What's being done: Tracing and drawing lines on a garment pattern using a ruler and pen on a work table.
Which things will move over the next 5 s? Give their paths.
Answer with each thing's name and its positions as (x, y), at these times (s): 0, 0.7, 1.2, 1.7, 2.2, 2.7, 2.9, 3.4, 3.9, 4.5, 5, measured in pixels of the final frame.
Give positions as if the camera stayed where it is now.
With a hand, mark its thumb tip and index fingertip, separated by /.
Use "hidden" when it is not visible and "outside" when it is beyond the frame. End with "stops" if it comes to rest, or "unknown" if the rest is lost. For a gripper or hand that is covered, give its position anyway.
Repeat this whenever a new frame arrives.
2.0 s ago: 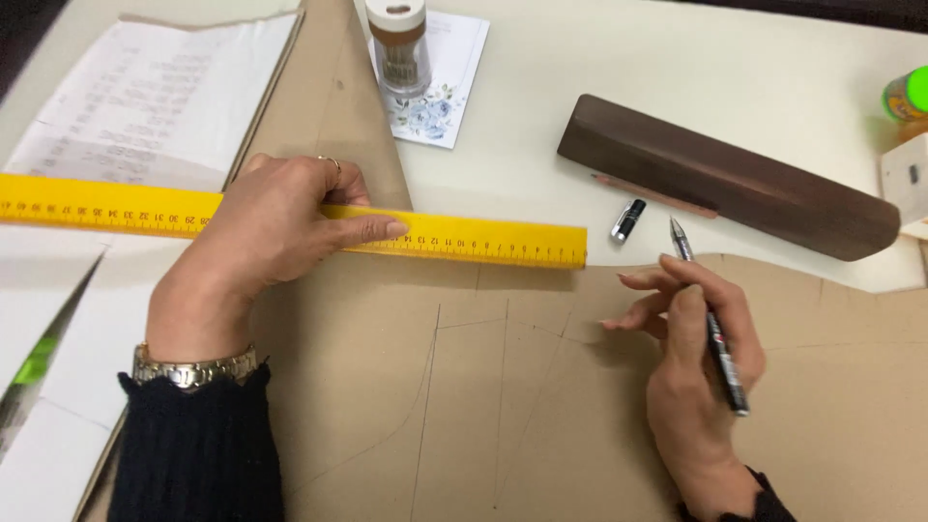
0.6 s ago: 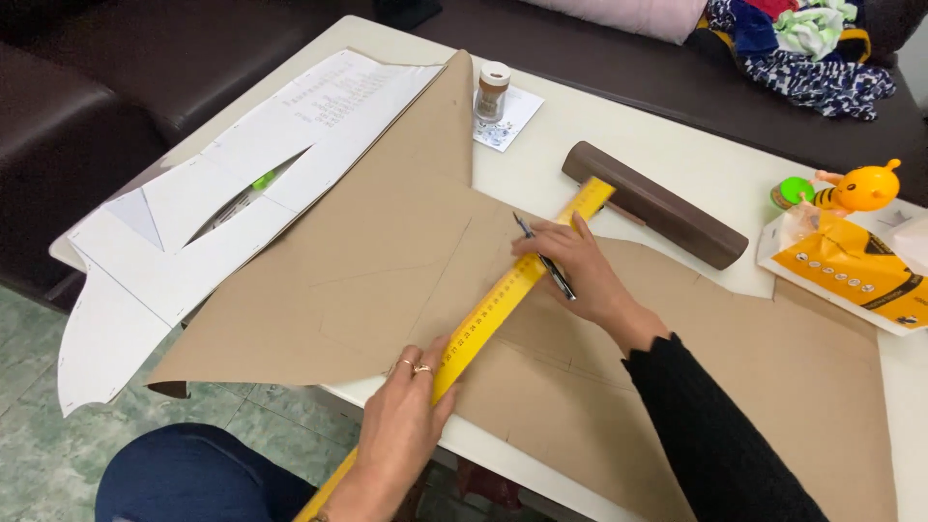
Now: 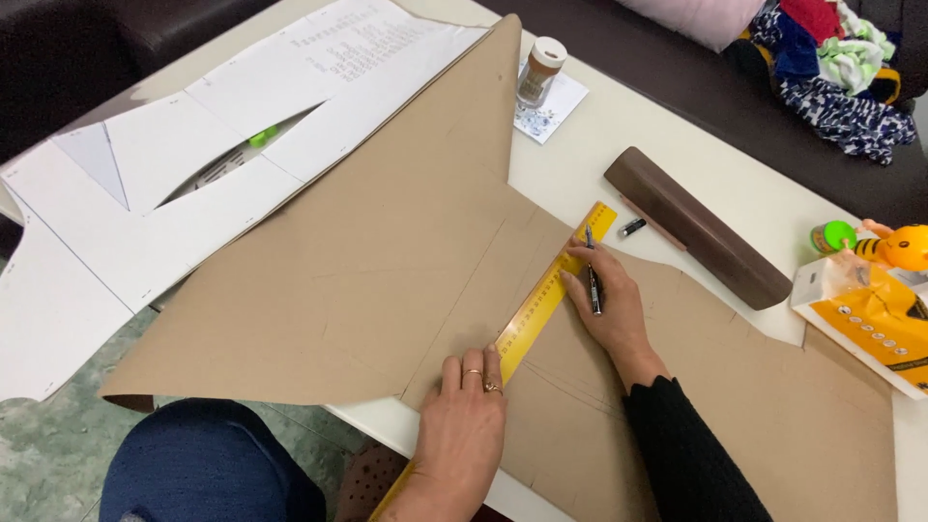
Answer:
long yellow ruler: (494, 365) (496, 357) (497, 355) (503, 357) (505, 353) (509, 350) (509, 350) (509, 351) (505, 369) stops
black pen: (593, 271) (593, 267) (593, 268) (592, 266) (594, 266) (596, 268) (597, 268) (597, 270) (595, 271) (564, 272) (540, 284)
left hand: (491, 396)/(487, 346) (492, 390)/(501, 352) (493, 391)/(501, 351) (493, 396)/(507, 354) (495, 395)/(507, 353) (495, 399)/(506, 359) (497, 398)/(506, 357) (526, 393)/(514, 375) (581, 349)/(566, 331) (575, 350)/(563, 330) (573, 353)/(564, 334)
right hand: (562, 275)/(565, 257) (559, 273)/(567, 253) (559, 271)/(567, 252) (559, 270)/(566, 255) (559, 270)/(568, 255) (562, 273)/(569, 255) (562, 273)/(568, 256) (562, 273)/(568, 259) (562, 276)/(568, 256) (527, 284)/(516, 289) (506, 304)/(505, 305)

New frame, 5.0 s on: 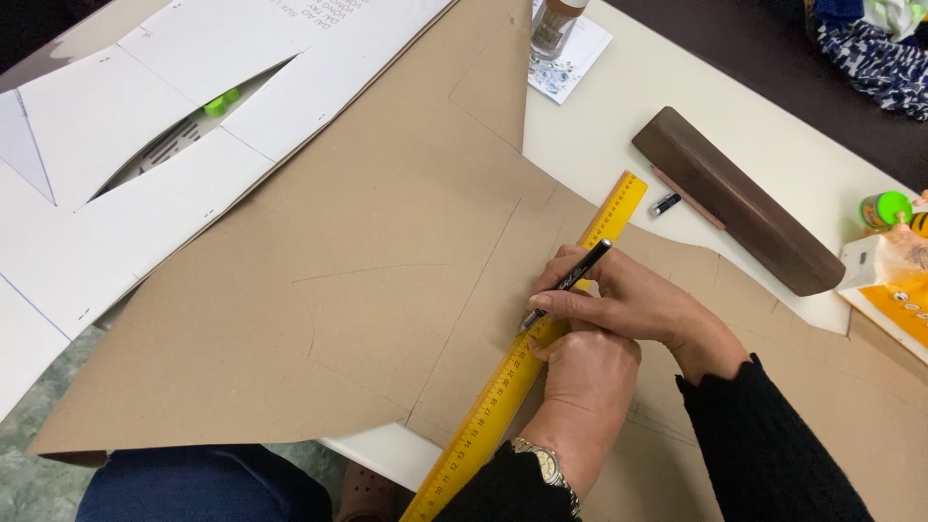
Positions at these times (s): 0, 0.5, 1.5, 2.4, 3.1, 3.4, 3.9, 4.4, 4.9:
long yellow ruler: (519, 371) (521, 366) (525, 359) (486, 433) (528, 406) (524, 397) (521, 392) (520, 390) (507, 406)
black pen: (567, 283) (621, 204) (675, 286) (611, 437) (627, 421) (614, 370) (594, 377) (592, 383) (646, 379)
left hand: (597, 351)/(586, 329) (594, 345)/(588, 321) (587, 370)/(585, 352) (437, 439)/(394, 430) (487, 394)/(506, 363) (480, 389)/(502, 365) (477, 389)/(504, 364) (477, 387)/(499, 365) (484, 391)/(465, 374)
right hand: (527, 308)/(524, 306) (588, 218)/(591, 236) (642, 276)/(609, 267) (577, 461)/(578, 411) (601, 411)/(593, 372) (596, 358)/(571, 335) (560, 368)/(544, 365) (556, 371)/(537, 371) (617, 355)/(590, 357)

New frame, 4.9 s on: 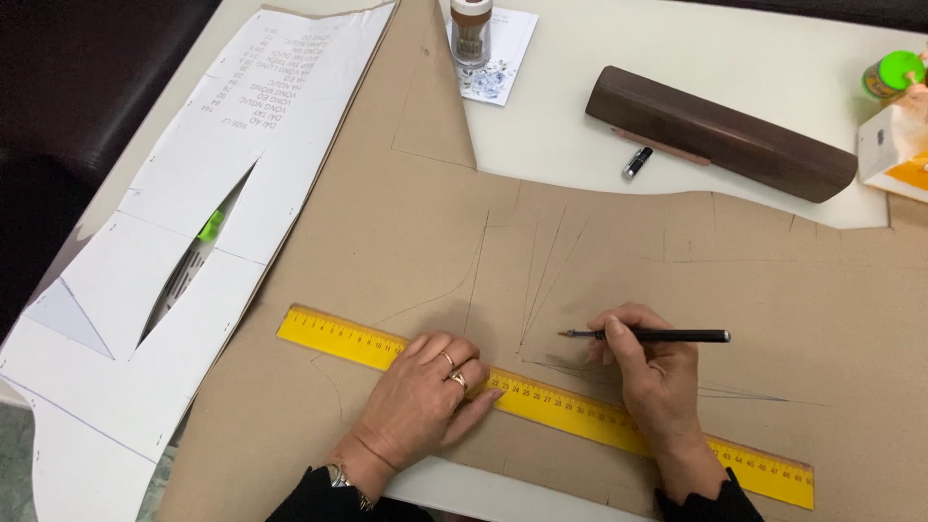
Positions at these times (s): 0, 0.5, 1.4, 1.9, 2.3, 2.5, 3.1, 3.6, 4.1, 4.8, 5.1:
long yellow ruler: (525, 397) (528, 406) (576, 433) (580, 432) (576, 438) (577, 444) (682, 403) (866, 369) (880, 331) (881, 268) (897, 258)
black pen: (645, 335) (641, 346) (749, 477) (744, 480) (743, 480) (749, 481) (818, 450) outside (869, 335) (776, 252) (783, 257)
left hand: (499, 390)/(480, 380) (509, 376)/(476, 371) (621, 496)/(610, 423) (605, 468)/(609, 410) unknown
right hand: (609, 321)/(588, 330) (608, 341)/(591, 326) (701, 482)/(701, 450) (688, 484)/(701, 448) (690, 481)/(696, 447) (705, 490)/(699, 454) (830, 492)/(762, 420) outside (827, 343)/(816, 317) (736, 281)/(735, 252) (745, 285)/(740, 258)

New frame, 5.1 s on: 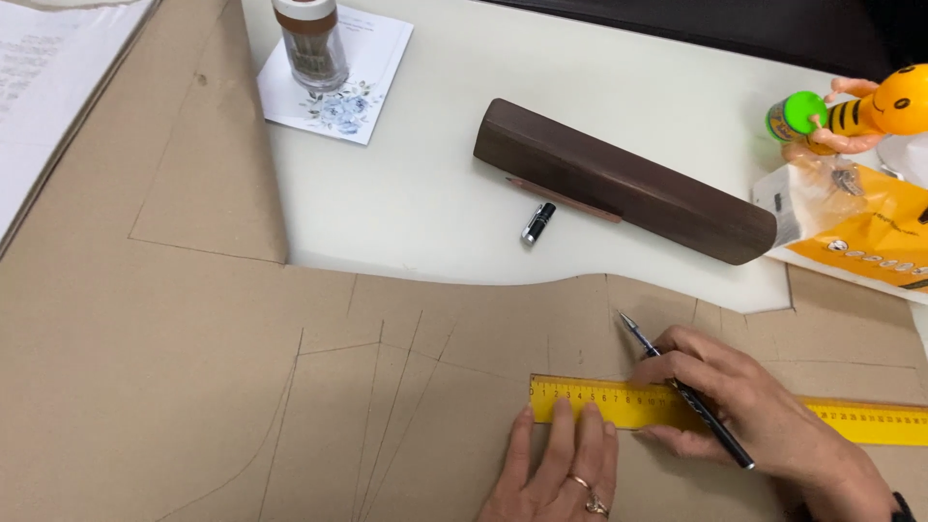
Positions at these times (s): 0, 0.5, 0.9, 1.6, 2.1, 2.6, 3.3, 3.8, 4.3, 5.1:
long yellow ruler: (819, 421) (804, 392) (804, 394) (802, 394) (802, 393) (800, 393) (798, 390) (811, 402) stops
black pen: (686, 391) (683, 388) (683, 387) (684, 386) (685, 385) (687, 384) (688, 383) (697, 344) (532, 316) (568, 316)
left hand: (595, 454)/(610, 424) (597, 464)/(598, 419) (632, 515)/(598, 417) (626, 521)/(601, 419) (627, 516)/(601, 418) (626, 514)/(601, 416) (628, 519)/(601, 417) (621, 510)/(593, 419) (622, 512)/(597, 435) (624, 503)/(597, 429)
right hand: (644, 427)/(636, 386) (638, 421)/(635, 381) (638, 420)/(636, 380) (639, 419)/(640, 381) (638, 418)/(641, 380) (640, 416)/(641, 380) (642, 417)/(642, 379) (611, 349)/(584, 341) (509, 363)/(520, 368) (536, 352)/(539, 352)

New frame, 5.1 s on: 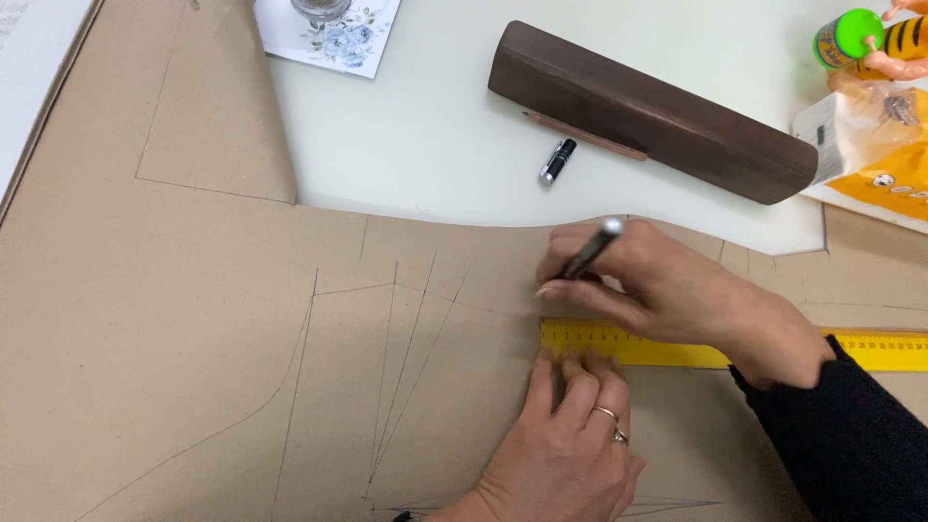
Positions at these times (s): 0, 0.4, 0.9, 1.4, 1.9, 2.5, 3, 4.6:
long yellow ruler: (841, 351) (867, 379) (914, 395) outside outside outside outside outside
black pen: (583, 258) (780, 385) (774, 368) outside outside outside outside outside
left hand: (634, 447)/(609, 376) (635, 455)/(615, 371) outside outside outside outside outside outside
right hand: (548, 296)/(551, 296) (736, 391)/(717, 359) (777, 381)/(752, 372) outside outside outside outside outside

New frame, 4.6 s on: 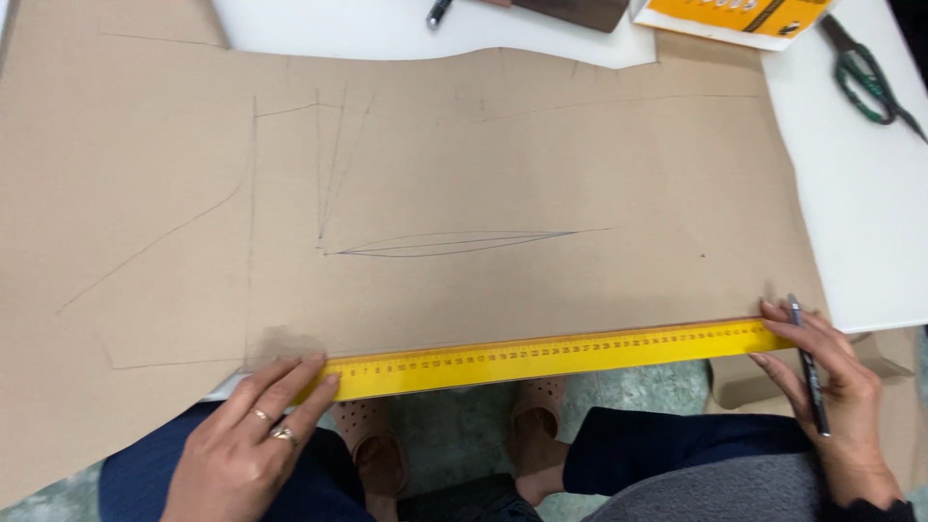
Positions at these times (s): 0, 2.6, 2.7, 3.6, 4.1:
long yellow ruler: (554, 358) (541, 356) (558, 346) (534, 350) (530, 351)
black pen: (809, 367) hidden hidden (829, 363) (832, 365)
left hand: (314, 411)/(330, 374) (316, 387)/(302, 377) (315, 384)/(301, 375) (314, 376)/(298, 361) (312, 377)/(298, 360)

